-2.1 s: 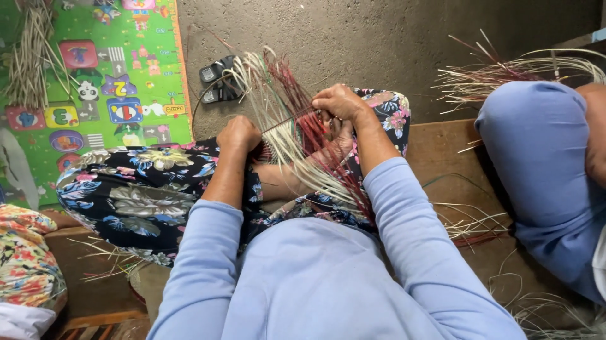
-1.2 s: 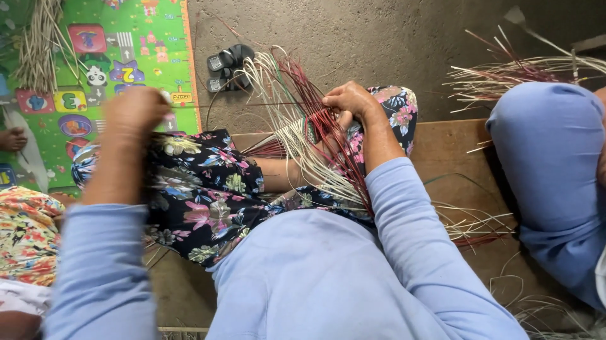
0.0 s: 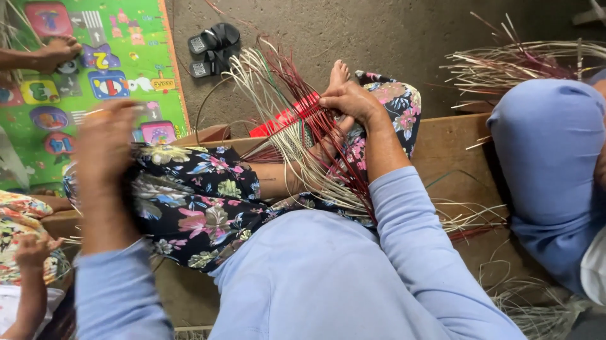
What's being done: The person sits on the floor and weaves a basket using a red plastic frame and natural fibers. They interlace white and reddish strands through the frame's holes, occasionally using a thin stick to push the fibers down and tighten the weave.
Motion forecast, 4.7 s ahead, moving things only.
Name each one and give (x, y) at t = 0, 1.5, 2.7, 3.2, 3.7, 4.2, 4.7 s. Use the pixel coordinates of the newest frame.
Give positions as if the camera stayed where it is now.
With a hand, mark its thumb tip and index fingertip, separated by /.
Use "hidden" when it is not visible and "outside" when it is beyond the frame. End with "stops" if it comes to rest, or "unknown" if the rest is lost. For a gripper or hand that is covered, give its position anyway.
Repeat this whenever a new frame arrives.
woven piece with white and red fibers: (295, 137) (296, 132) (275, 144) (259, 147) (274, 132) stops
flat red plastic strip: (287, 115) (298, 105) (270, 125) (259, 127) (278, 118) (271, 119) (269, 121)
long dark fiber strand: (202, 104) (199, 97) (186, 106) stops
left hand: (130, 116)/(138, 111) outside (255, 136)/(253, 133) (254, 136)/(255, 138) (251, 134)/(254, 132) (251, 133)/(253, 135) (249, 133)/(252, 137)
right hand: (322, 104)/(321, 106) (322, 99)/(317, 94) (296, 134)/(283, 116) (254, 145)/(254, 158) (283, 57)/(283, 34) (298, 127)/(290, 110) (285, 120)/(292, 110)

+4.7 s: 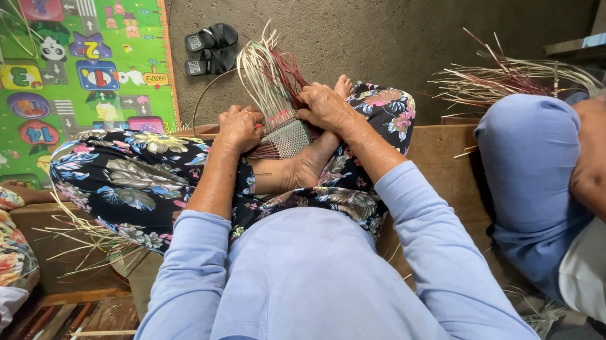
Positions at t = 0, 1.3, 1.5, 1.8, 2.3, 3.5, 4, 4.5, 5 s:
flat red plastic strip: (281, 118) (276, 119) (274, 121) (263, 126) (262, 127) (309, 103) (311, 103) stops
left hand: (262, 129)/(264, 133) (261, 130)/(263, 128) (262, 131)/(263, 128) (261, 130)/(262, 126) (265, 131)/(256, 127) (264, 128)/(257, 125) (254, 126)/(257, 120) (271, 130)/(262, 125) (257, 128)/(252, 128)
right hand: (297, 118)/(304, 109) (297, 119)/(295, 112) (292, 121)/(289, 116) (285, 123)/(286, 122) (272, 128)/(273, 123) (275, 135)/(279, 126) (271, 122)/(278, 118) (275, 124)/(280, 121) (277, 128)/(281, 124)

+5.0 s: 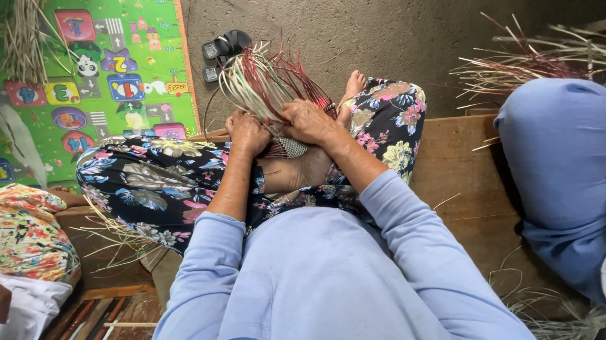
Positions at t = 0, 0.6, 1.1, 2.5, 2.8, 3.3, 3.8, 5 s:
woven piece with white and red fibers: (284, 132) (289, 131) (292, 130) (296, 130) (296, 130) (297, 130) (299, 130) (307, 130)
flat red plastic strip: (320, 103) (328, 103) (331, 102) (339, 103) (339, 102) (342, 103) (343, 104) (352, 105)
long dark fiber strand: (209, 101) (213, 98) (215, 97) (217, 96) (218, 97) (220, 95) (221, 97) (227, 95)
left hand: (266, 130)/(261, 131) (268, 132)/(267, 129) (274, 130)/(271, 131) (279, 127)/(275, 133) (284, 131)/(282, 130) (285, 126)/(280, 126) (284, 130)/(280, 137) (308, 125)/(298, 129)
right hand: (281, 129)/(286, 125) (284, 123)/(286, 116) (287, 117)/(293, 115) (293, 120)/(301, 114) (295, 120)/(300, 113) (301, 126)/(304, 118) (301, 119)/(306, 113) (302, 108)/(305, 102)

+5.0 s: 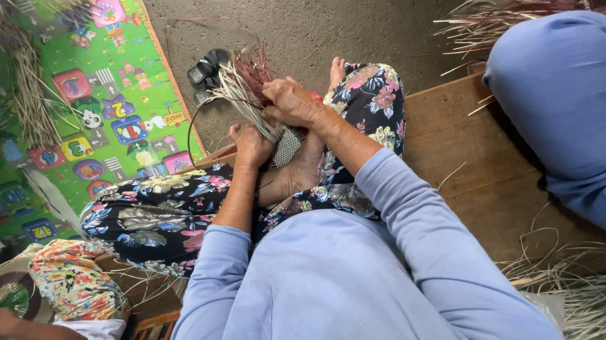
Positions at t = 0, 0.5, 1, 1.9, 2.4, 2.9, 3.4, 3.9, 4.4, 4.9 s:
left hand: (280, 127)/(272, 133) (268, 132)/(265, 135) (268, 130)/(259, 136) (269, 130)/(265, 134) (270, 136)/(265, 136) (272, 135)/(264, 141) (265, 139)/(262, 140) (265, 137)/(264, 139) (268, 137)/(263, 138) (272, 132)/(272, 139)
right hand: (266, 113)/(269, 106) (275, 127)/(279, 118) (284, 130)/(287, 121) (283, 128)/(286, 118) (282, 119)/(288, 113) (285, 119)/(286, 113) (283, 116)/(288, 110) (286, 125)/(294, 112) (282, 113)/(288, 107) (287, 126)/(293, 116)

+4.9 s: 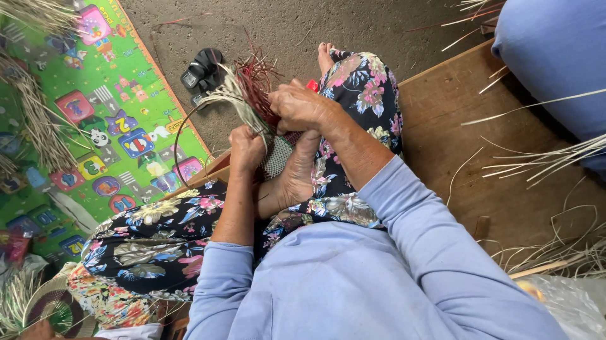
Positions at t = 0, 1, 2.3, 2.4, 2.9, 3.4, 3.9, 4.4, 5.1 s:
flat red plastic strip: (312, 86) (313, 87) (309, 87) (308, 87) (308, 88) (304, 126) (314, 86) (310, 102) (306, 123)
left hand: (262, 136)/(263, 143) (263, 132)/(266, 137) (271, 133)/(270, 138) (270, 134)/(265, 141) (268, 128)/(268, 139) (265, 133)/(257, 142) (272, 124)/(272, 135) (259, 132)/(255, 141) (273, 131)/(275, 133)
right hand: (274, 130)/(279, 118) (277, 131)/(277, 120) (261, 117)/(263, 112) (257, 116)/(261, 112) (273, 130)/(276, 121) (271, 115)/(267, 108) (279, 129)/(279, 117) (274, 118)/(280, 109) (279, 118)/(279, 110)

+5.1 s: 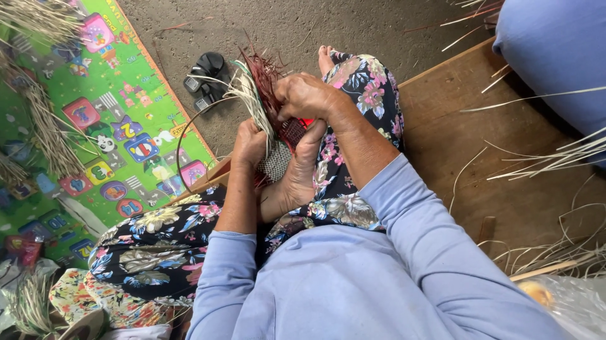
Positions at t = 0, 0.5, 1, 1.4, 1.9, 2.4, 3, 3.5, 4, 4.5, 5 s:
flat red plastic strip: (306, 122) (305, 123) (305, 124) (306, 125) (316, 85) (303, 126) stops
left hand: (274, 130)/(276, 133) (262, 136)/(258, 141) (274, 132)/(275, 136) (264, 133)/(259, 142) (268, 128)/(269, 137) (275, 126)/(271, 136) (269, 127)/(269, 132) (275, 127)/(276, 131) (268, 131)/(263, 136) (265, 131)/(259, 138) (272, 130)/(272, 135)
right hand: (279, 118)/(278, 110) (278, 112)/(277, 108) (279, 115)/(276, 111) (281, 113)/(280, 111) (281, 123)/(277, 117) (277, 108)/(275, 106) (280, 117)/(276, 114) (285, 117)/(279, 111) (279, 106)/(279, 104) (282, 113)/(281, 109) (287, 115)/(283, 112)

